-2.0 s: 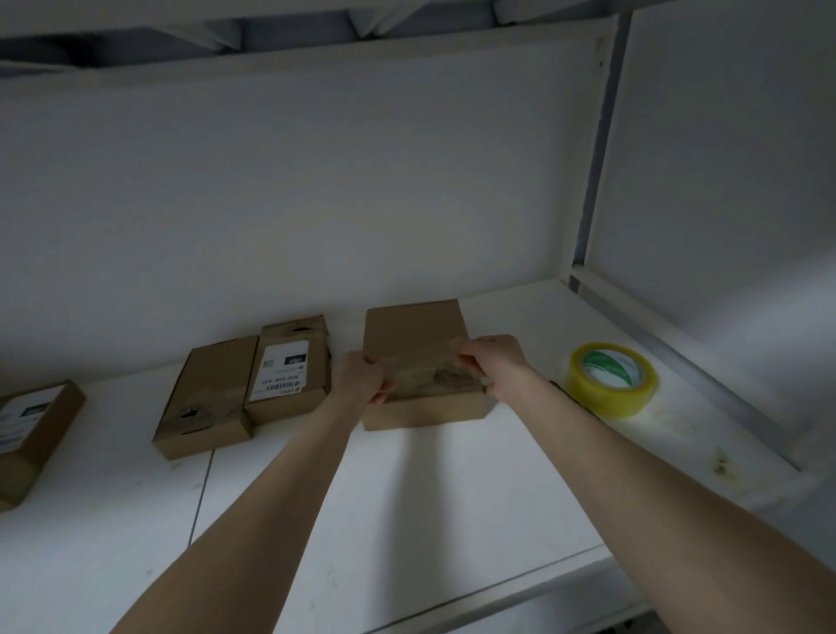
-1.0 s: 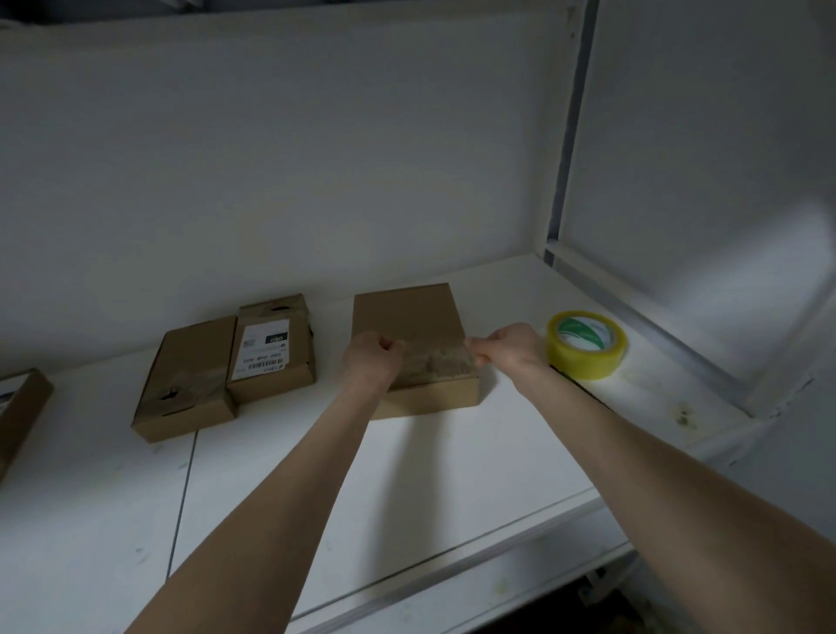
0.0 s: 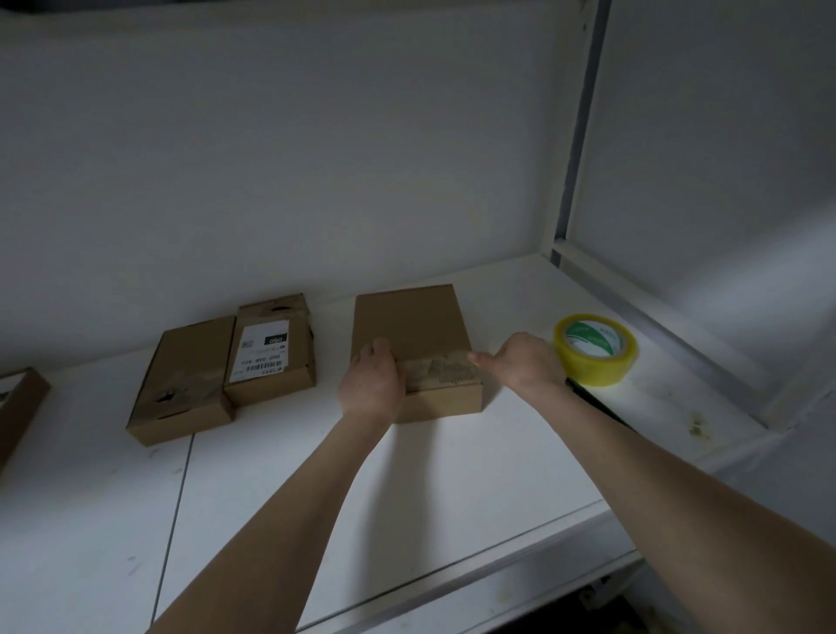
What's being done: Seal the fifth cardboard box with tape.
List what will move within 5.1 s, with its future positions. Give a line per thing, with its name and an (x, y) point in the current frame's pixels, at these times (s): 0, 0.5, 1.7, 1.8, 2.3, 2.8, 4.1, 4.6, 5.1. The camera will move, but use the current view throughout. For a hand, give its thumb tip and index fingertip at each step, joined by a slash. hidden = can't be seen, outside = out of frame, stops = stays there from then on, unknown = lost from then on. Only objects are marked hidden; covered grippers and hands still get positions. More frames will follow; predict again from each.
green utility knife: (597, 403) (597, 403) (597, 403) (597, 403) (597, 403) (597, 403) (597, 403) (571, 381) (556, 372)
clear tape strip: (431, 369) (379, 371) stops
left hand: (396, 357)/(386, 352) (419, 393)/(416, 348) (427, 389)/(422, 338) (443, 395)/(437, 345) (422, 395)/(411, 348) (435, 409)/(427, 345) (416, 409)/(388, 346) (437, 381)/(459, 335) (441, 384)/(456, 338)
right hand: (469, 350)/(503, 374) (462, 404)/(452, 348) (451, 400)/(459, 336) (447, 399)/(445, 341) (444, 396)/(455, 343) (442, 420)/(449, 345) (453, 417)/(468, 344) (551, 398)/(577, 379) (530, 362)/(545, 376)

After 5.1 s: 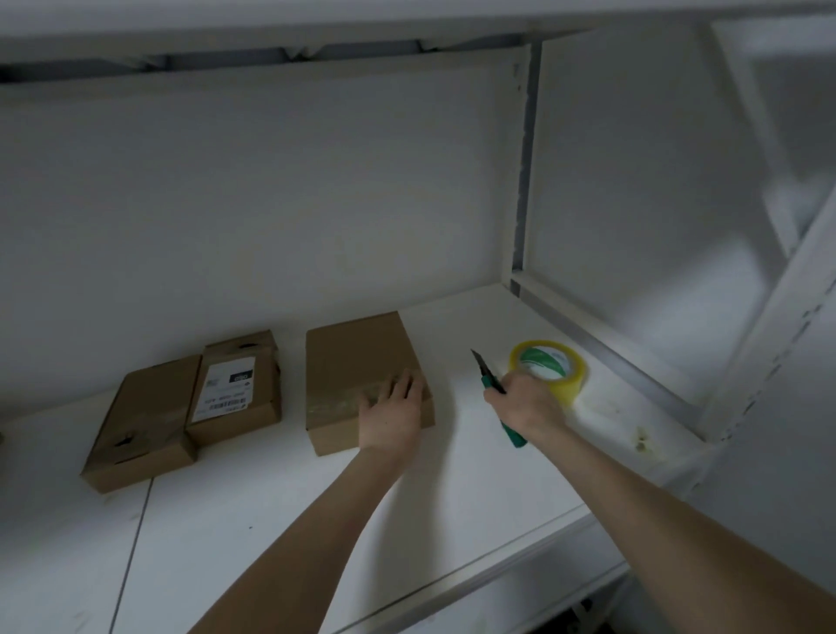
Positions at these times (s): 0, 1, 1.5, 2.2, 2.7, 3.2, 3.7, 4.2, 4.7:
yellow tape roll: (547, 370) (537, 378) (546, 368) (497, 360) (465, 375) (443, 352) (428, 351) (442, 355) (443, 369)
green utility knife: (499, 396) (473, 388) (473, 388) (473, 388) (473, 388) (473, 388) (479, 353) (505, 392) (505, 392)
left hand: (401, 413)/(415, 368) (437, 395)/(430, 382) (532, 397)/(514, 385) (471, 331)/(469, 331) (425, 342)/(429, 348) (399, 306)/(407, 313) (388, 309)/(396, 316) (398, 319)/(403, 333) (396, 317)/(402, 324)
right hand: (485, 388)/(500, 401) (520, 335)/(514, 338) (555, 384)/(537, 366) (485, 348)/(478, 343) (449, 357)/(449, 357) (490, 346)/(488, 354) (483, 363)/(482, 358) (417, 341)/(442, 353) (413, 343)/(438, 358)

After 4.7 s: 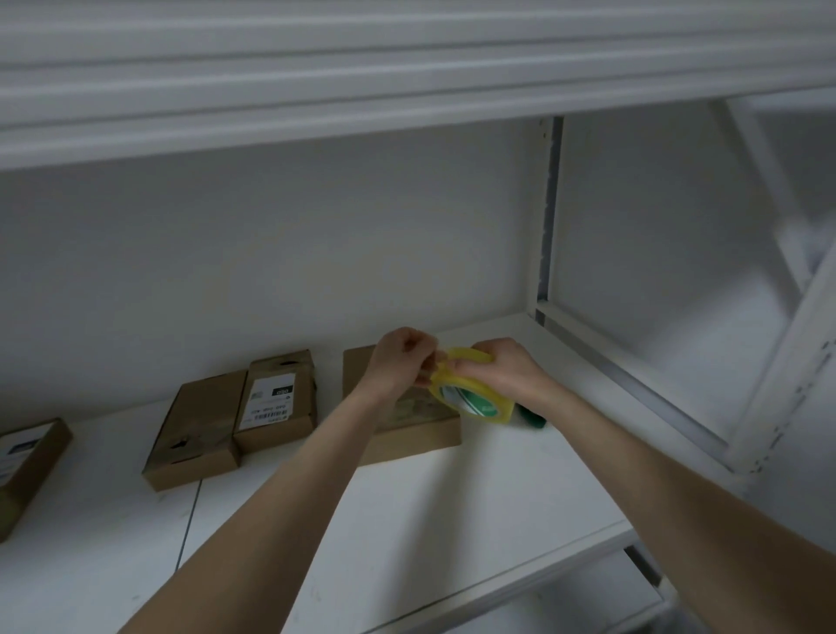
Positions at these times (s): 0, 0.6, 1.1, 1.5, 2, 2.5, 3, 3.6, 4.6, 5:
brown cardboard box: (398, 409) (398, 409) (398, 409) (398, 409) (398, 409) (398, 409) (398, 409) (398, 409) (397, 403) (377, 374)
yellow tape roll: (472, 387) (477, 391) (482, 385) (481, 385) (482, 374) (479, 387) (501, 386) (494, 400) (496, 414) (490, 387)
left hand: (430, 338)/(435, 345) (443, 361)/(441, 352) (434, 348)/(437, 347) (431, 342)/(441, 349) (435, 318)/(443, 323) (371, 333)/(374, 340) (320, 382)/(324, 391) (331, 412)/(335, 427) (371, 396)/(366, 418) (338, 367)/(346, 383)
right hand: (445, 363)/(467, 378) (457, 355)/(468, 374) (456, 353)/(478, 372) (454, 349)/(481, 373) (450, 330)/(486, 356) (451, 347)/(464, 355) (448, 360)/(471, 368) (444, 392)/(467, 377) (441, 396)/(460, 398) (468, 342)/(480, 357)

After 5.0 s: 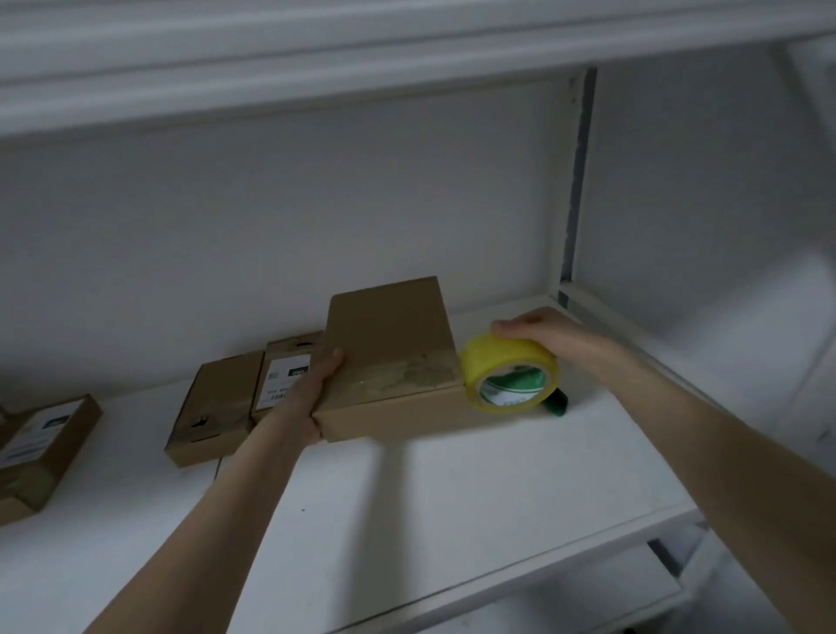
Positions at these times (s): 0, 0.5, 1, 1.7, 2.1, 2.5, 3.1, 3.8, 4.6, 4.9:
brown cardboard box: (391, 359) (394, 355) (426, 355) (430, 378) (422, 355) (402, 362) (406, 387) (405, 407) (386, 358) (376, 349)
yellow tape roll: (508, 374) (515, 391) (507, 381) (494, 397) (494, 369) (533, 384) (533, 425) (524, 440) (519, 371) (517, 388)
left hand: (351, 351)/(360, 367) (343, 360)/(369, 377) (381, 376)/(412, 397) (466, 345)/(431, 309) (401, 319)/(394, 314) (357, 342)/(361, 342) (352, 377)/(365, 380) (442, 428)/(423, 391) (338, 358)/(350, 372) (322, 357)/(346, 364)
right hand: (486, 327)/(498, 342) (475, 337)/(497, 350) (460, 312)/(483, 338) (467, 358)/(479, 377) (459, 325)/(488, 342) (471, 342)/(517, 355) (455, 402)/(498, 354) (459, 419)/(500, 419) (487, 319)/(500, 337) (473, 338)/(501, 358)

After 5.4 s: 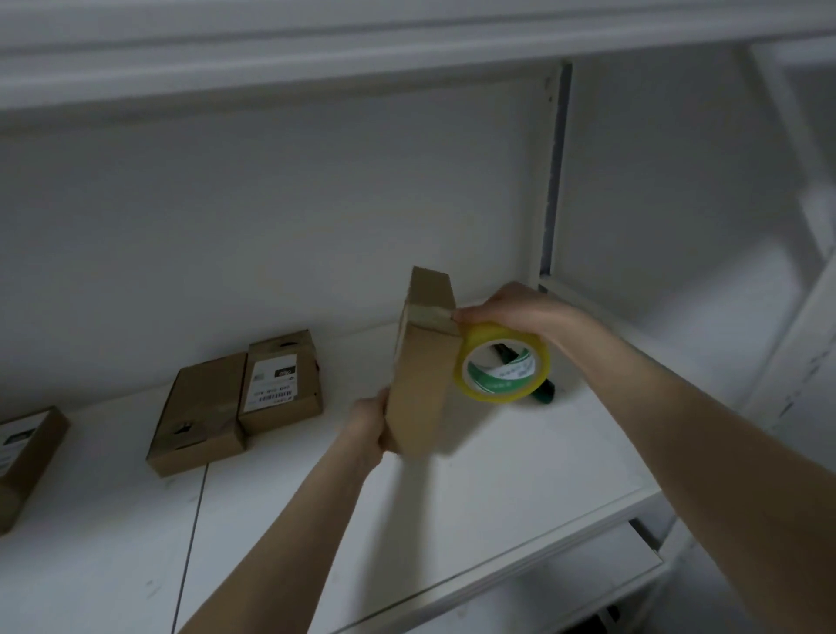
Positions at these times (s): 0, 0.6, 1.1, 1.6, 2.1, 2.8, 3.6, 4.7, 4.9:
brown cardboard box: (422, 362) (411, 378) (411, 378) (406, 367) (394, 373) (400, 397) (406, 379) stops
yellow tape roll: (500, 362) (486, 388) (488, 384) (516, 378) (512, 395) (517, 419) (515, 428) (559, 401) (543, 390)
left hand: (386, 390)/(411, 400) (403, 339)/(419, 369) (431, 336)/(392, 307) (369, 340)/(373, 341) (348, 361)/(356, 349) (348, 394)/(363, 393) (460, 452)/(437, 397) (461, 417)/(457, 367) (472, 414)/(459, 355)
right hand: (448, 311)/(479, 328) (415, 348)/(454, 354) (449, 351)/(458, 365) (452, 333)/(489, 345) (456, 346)/(486, 361) (446, 398)/(488, 370) (454, 407)/(488, 405) (497, 380)/(527, 381) (515, 339)/(541, 365)

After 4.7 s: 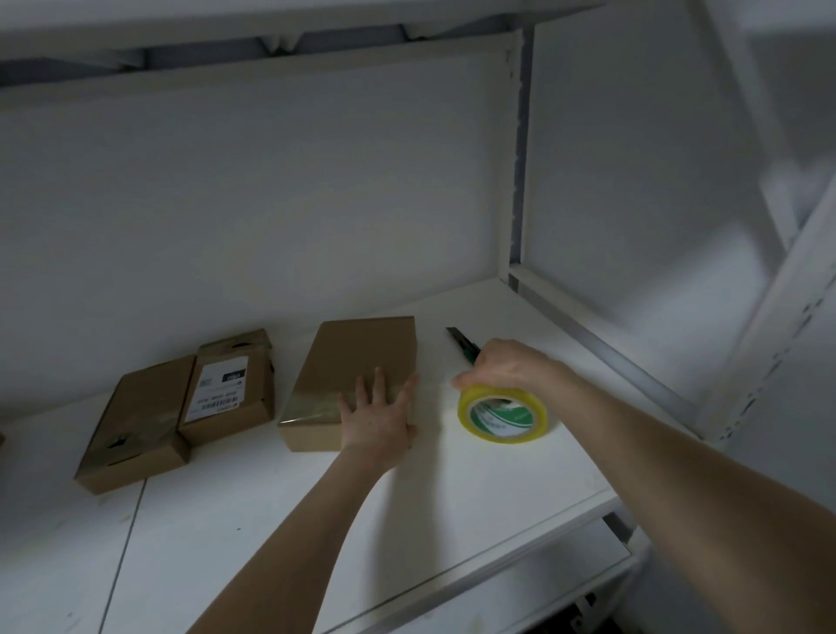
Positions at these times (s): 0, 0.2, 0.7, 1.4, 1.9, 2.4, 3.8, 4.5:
yellow tape roll: (503, 409) (485, 397) (485, 397) (485, 397) (494, 411) (498, 408) (494, 414) (508, 415)
green utility knife: (465, 346) (465, 346) (471, 350) (391, 310) (411, 370) (402, 371) (410, 447) (433, 415)
left hand: (414, 421)/(411, 368) (424, 418)/(413, 355) (420, 387)/(427, 363) (399, 325)/(401, 327) (404, 409)/(396, 386) (404, 407)/(393, 380) (416, 438)/(425, 426) (430, 433)/(433, 402)
right hand: (450, 381)/(483, 381) (471, 337)/(499, 364) (485, 375)/(497, 372) (421, 344)/(441, 337) (446, 381)/(472, 385) (444, 393)/(467, 386) (458, 381)/(464, 375) (469, 376)/(481, 375)

